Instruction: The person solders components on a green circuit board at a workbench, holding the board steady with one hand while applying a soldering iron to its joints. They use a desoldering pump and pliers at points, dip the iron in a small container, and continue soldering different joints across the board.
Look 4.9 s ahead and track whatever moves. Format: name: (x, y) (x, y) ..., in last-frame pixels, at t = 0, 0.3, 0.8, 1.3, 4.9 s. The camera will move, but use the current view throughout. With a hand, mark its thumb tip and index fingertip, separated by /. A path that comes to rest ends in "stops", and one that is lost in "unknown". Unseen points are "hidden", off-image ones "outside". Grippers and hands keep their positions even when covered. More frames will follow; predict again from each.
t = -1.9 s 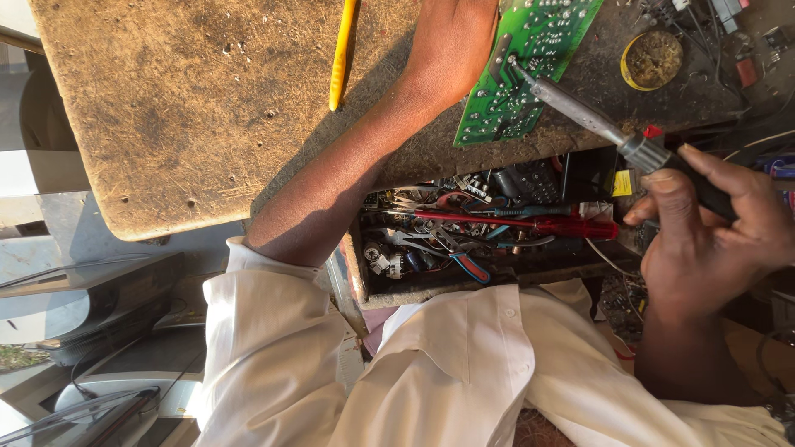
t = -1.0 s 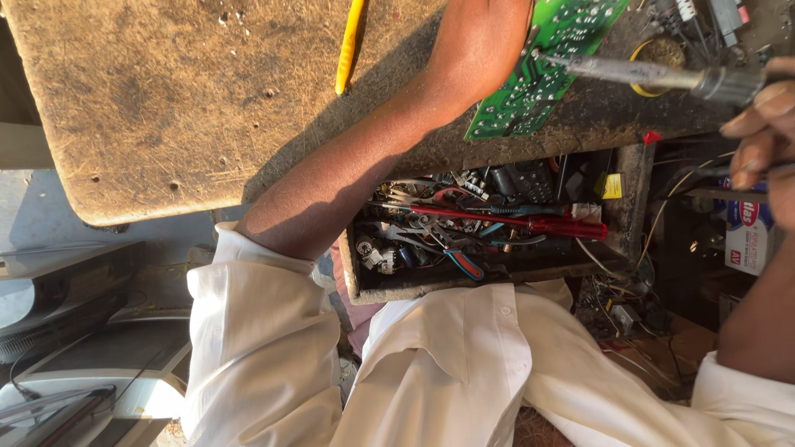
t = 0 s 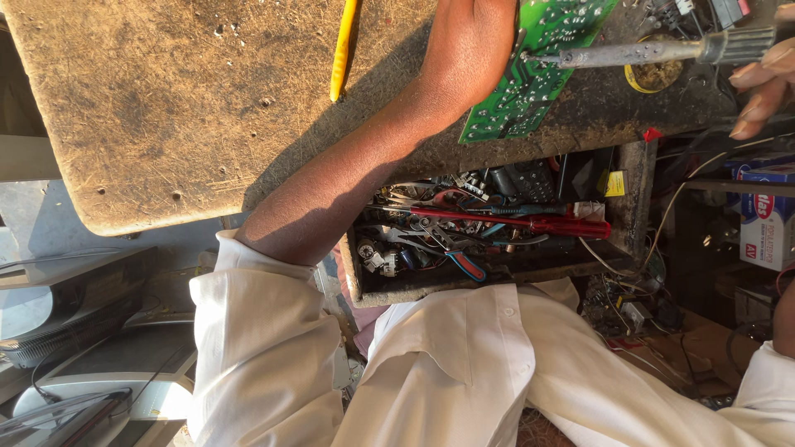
soldering iron: (689, 51) (683, 64) (634, 122) (593, 140) hidden
left hand: outside/(501, 18) outside/(498, 13) outside (484, 3)/outside unknown
right hand: (732, 72)/(708, 82) (756, 85)/(725, 88) (678, 143)/(676, 136) (626, 166)/(622, 159) (574, 116)/(581, 101)

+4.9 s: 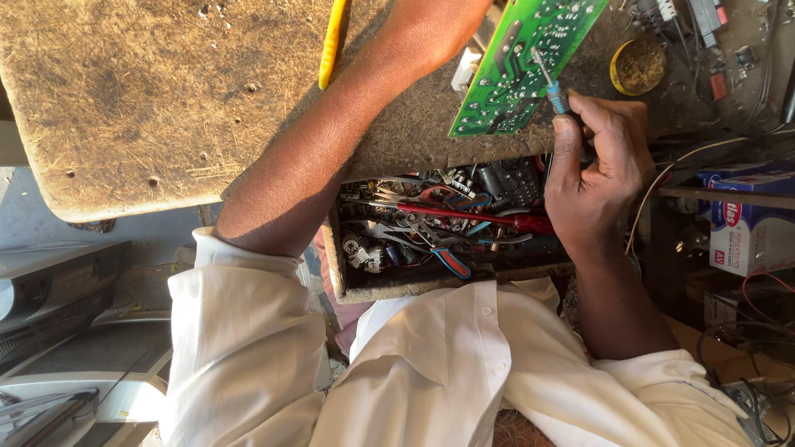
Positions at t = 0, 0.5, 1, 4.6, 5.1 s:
green circuit board: hidden hidden (531, 62) (471, 81) (502, 83)
soldering iron: hidden hidden hidden (734, 139) (714, 154)
right hand: (560, 117)/(567, 102) (548, 113)/(553, 99) (560, 116)/(570, 95) (775, 168)/(789, 161) (779, 215)/(738, 214)

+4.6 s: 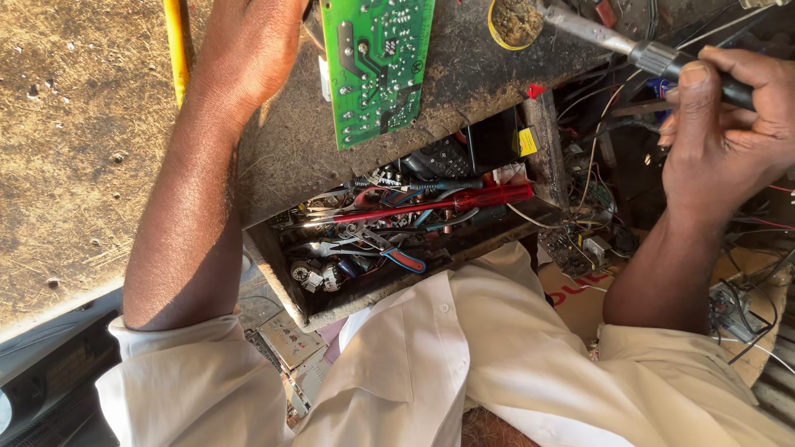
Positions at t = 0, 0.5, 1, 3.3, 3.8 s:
green circuit board: (378, 67) (410, 59) (426, 42) stops
soldering iron: (648, 56) (642, 70) (565, 69) (599, 22) (594, 27)
left hand: outside (345, 12)/(340, 25) outside outside outside
right hand: (693, 77)/(706, 64) (717, 115)/(679, 125) (643, 86)/(637, 78) (686, 77)/(660, 43) (692, 74)/(670, 19)

